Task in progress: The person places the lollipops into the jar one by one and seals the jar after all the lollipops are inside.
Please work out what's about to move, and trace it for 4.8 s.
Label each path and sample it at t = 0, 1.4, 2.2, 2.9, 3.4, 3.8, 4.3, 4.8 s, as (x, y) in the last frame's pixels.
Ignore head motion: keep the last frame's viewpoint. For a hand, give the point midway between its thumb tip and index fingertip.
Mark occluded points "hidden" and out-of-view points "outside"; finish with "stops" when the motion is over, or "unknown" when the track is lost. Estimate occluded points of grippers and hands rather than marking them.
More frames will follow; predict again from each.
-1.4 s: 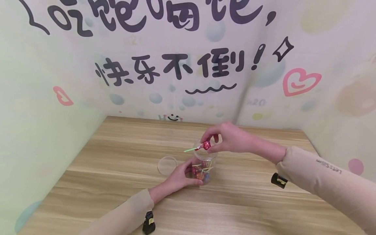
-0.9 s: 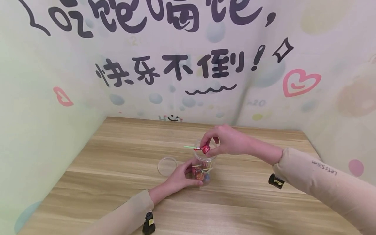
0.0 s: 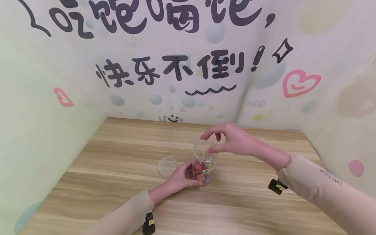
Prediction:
clear round plastic jar lid: (167, 166) (167, 166) (167, 166) (167, 166) (167, 166) (167, 166) (167, 168) (162, 159)
left hand: (201, 170) (200, 171) (178, 163) (157, 157) (160, 160) (165, 165) (167, 168) (161, 157)
right hand: (203, 146) (218, 145) (210, 164) (202, 169) stops

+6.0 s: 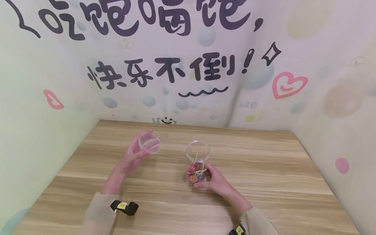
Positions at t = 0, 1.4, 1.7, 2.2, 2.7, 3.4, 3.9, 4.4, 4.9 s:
clear round plastic jar lid: (150, 143) (164, 126) (172, 125) (184, 129) (191, 139) (197, 148) stops
left hand: (151, 141) (166, 125) (173, 126) (183, 131) (191, 139) (197, 147) stops

